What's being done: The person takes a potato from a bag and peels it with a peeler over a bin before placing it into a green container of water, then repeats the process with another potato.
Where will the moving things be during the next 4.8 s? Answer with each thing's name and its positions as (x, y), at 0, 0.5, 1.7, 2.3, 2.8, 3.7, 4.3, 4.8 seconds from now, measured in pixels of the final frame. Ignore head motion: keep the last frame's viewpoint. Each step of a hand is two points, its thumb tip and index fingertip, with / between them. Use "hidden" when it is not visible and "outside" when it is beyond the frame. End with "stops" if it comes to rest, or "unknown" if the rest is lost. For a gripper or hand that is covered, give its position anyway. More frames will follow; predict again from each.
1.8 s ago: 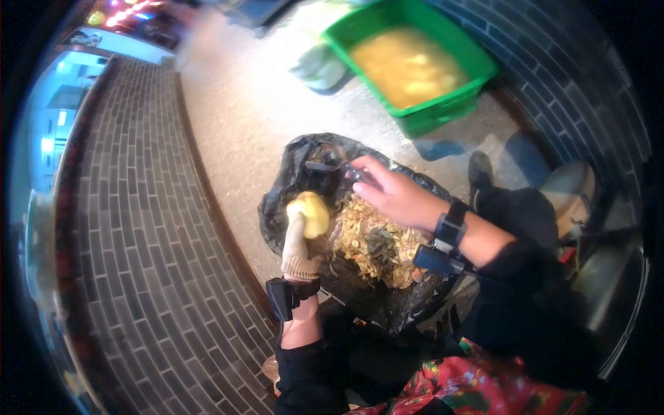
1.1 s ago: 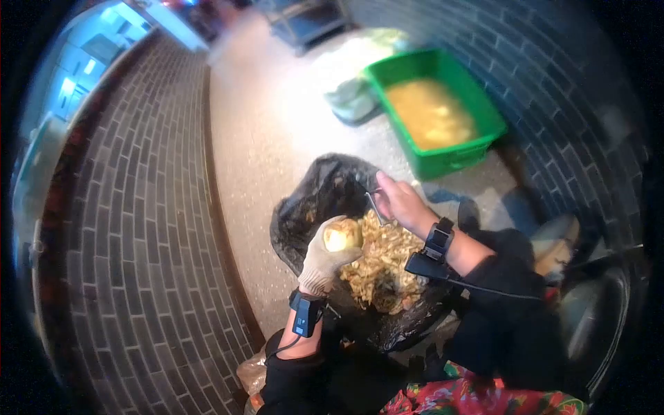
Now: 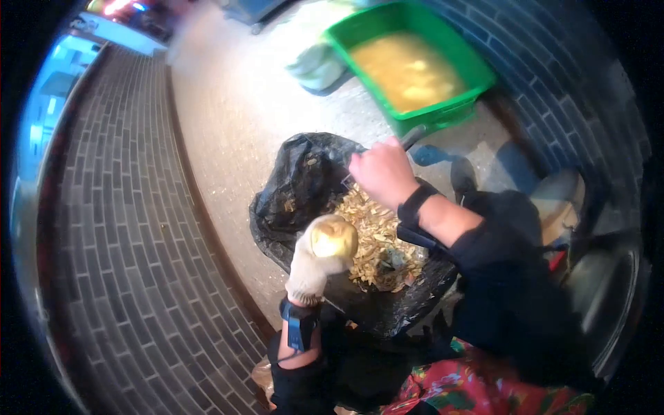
partly peeled yellow potato: (334, 239) (334, 230) (345, 235) (340, 233) (334, 232) (329, 237) (333, 258) (309, 259)
metal vegetable peeler: (382, 158) (366, 183) (394, 163) (370, 185) (374, 180) (395, 194) (416, 246) (381, 213)
left hand: (348, 261)/(339, 222) (353, 244)/(339, 216) (358, 248)/(348, 219) (349, 250)/(344, 215) (349, 240)/(326, 213) (327, 235)/(336, 217) (332, 252)/(343, 242) (321, 255)/(327, 252)
right hand: (351, 160)/(369, 174) (336, 194)/(353, 206) (361, 173)/(377, 185) (346, 189)/(361, 203) (343, 188)/(358, 200) (385, 182)/(396, 201) (411, 223)/(416, 249) (368, 184)/(385, 213)

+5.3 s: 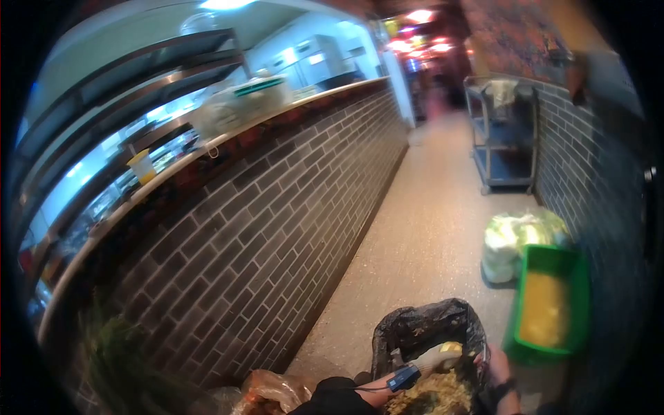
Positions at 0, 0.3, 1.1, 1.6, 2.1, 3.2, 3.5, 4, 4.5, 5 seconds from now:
partly peeled yellow potato: (450, 354) (462, 350) (453, 365) (451, 366) (453, 367) (452, 363) (452, 370) (448, 365) (453, 354) (450, 354)
metal vegetable peeler: (487, 359) (488, 360) (484, 352) (497, 351) (500, 352) (488, 354) (499, 352) (487, 351) (492, 349) (496, 347)
left hand: (460, 351)/(461, 352) (471, 348)/(472, 349) (454, 376)/(460, 352) (448, 374)/(462, 351) (453, 372)/(462, 351) (451, 370)/(461, 348) (450, 380)/(463, 357) (444, 382)/(454, 356) (459, 371)/(461, 344) (455, 367)/(456, 341)
right hand: (491, 343)/(480, 356) (500, 342)/(488, 358) (468, 349)/(471, 359) (484, 343)/(482, 354) (486, 343)/(485, 353) (473, 347)/(474, 358) (478, 347)/(477, 357) (468, 350)/(470, 360) (482, 342)/(480, 355) (487, 336)/(484, 348)

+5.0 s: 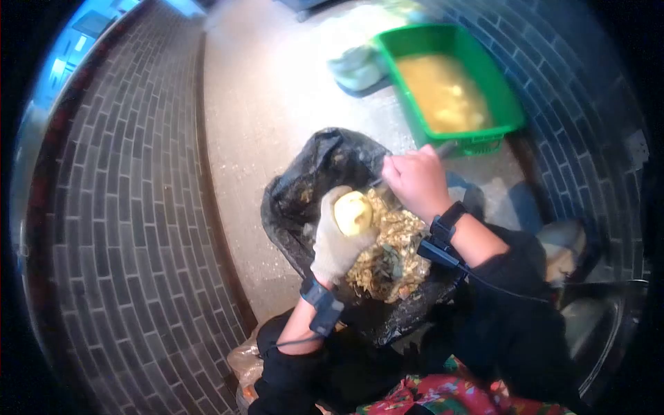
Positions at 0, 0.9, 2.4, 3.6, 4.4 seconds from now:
partly peeled yellow potato: (353, 214) (345, 208) (367, 229) (347, 217) (367, 218)
metal vegetable peeler: (414, 168) (412, 180) (404, 188) (411, 196) (411, 170)
left hand: (375, 228)/(347, 192) (331, 196)/(351, 191) (377, 242)/(367, 205) (358, 221)/(357, 203) (384, 234)/(368, 197)
right hand: (386, 161)/(396, 178) (383, 175)/(395, 194) (377, 191)/(388, 203) (390, 174)/(402, 188) (383, 175)/(392, 186)

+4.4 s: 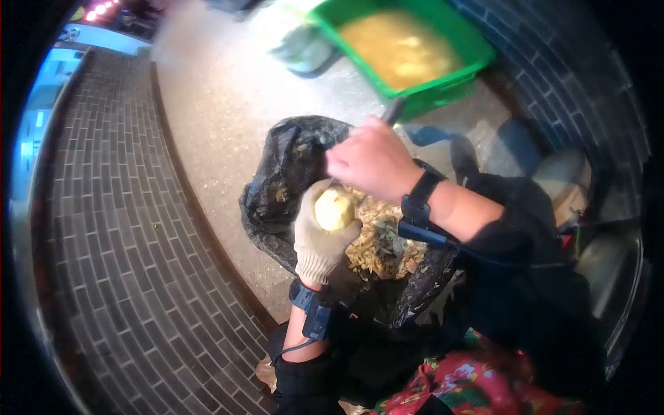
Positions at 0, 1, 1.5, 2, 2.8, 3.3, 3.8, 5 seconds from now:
partly peeled yellow potato: (334, 210) (333, 214) (343, 225) (340, 219) (340, 213) (342, 221) (339, 222) (330, 215)
metal vegetable peeler: (367, 143) (362, 161) (376, 149) (381, 139) (375, 147) (358, 172) (364, 169) (384, 142)
left hand: (357, 221)/(329, 185) (363, 238)/(337, 192) (356, 242)/(334, 201) (354, 235)/(335, 194) (362, 222)/(326, 177) (365, 233)/(343, 205) (350, 225)/(314, 183) (357, 227)/(325, 185)
right hand: (335, 159)/(350, 167) (330, 171)/(348, 181) (339, 173)/(357, 179) (343, 166)/(359, 170) (341, 161)/(362, 170) (331, 204)/(350, 204) (332, 184)/(353, 190) (341, 150)/(358, 163)

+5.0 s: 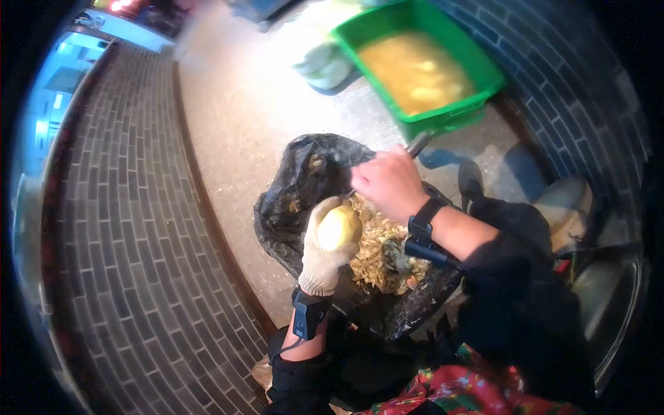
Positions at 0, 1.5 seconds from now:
partly peeled yellow potato: (338, 228) (292, 236)
metal vegetable peeler: (390, 167) (392, 235)
left hand: (361, 241)/(336, 201) (278, 229)/(291, 218)
right hand: (352, 172)/(367, 184) (380, 258)/(398, 229)

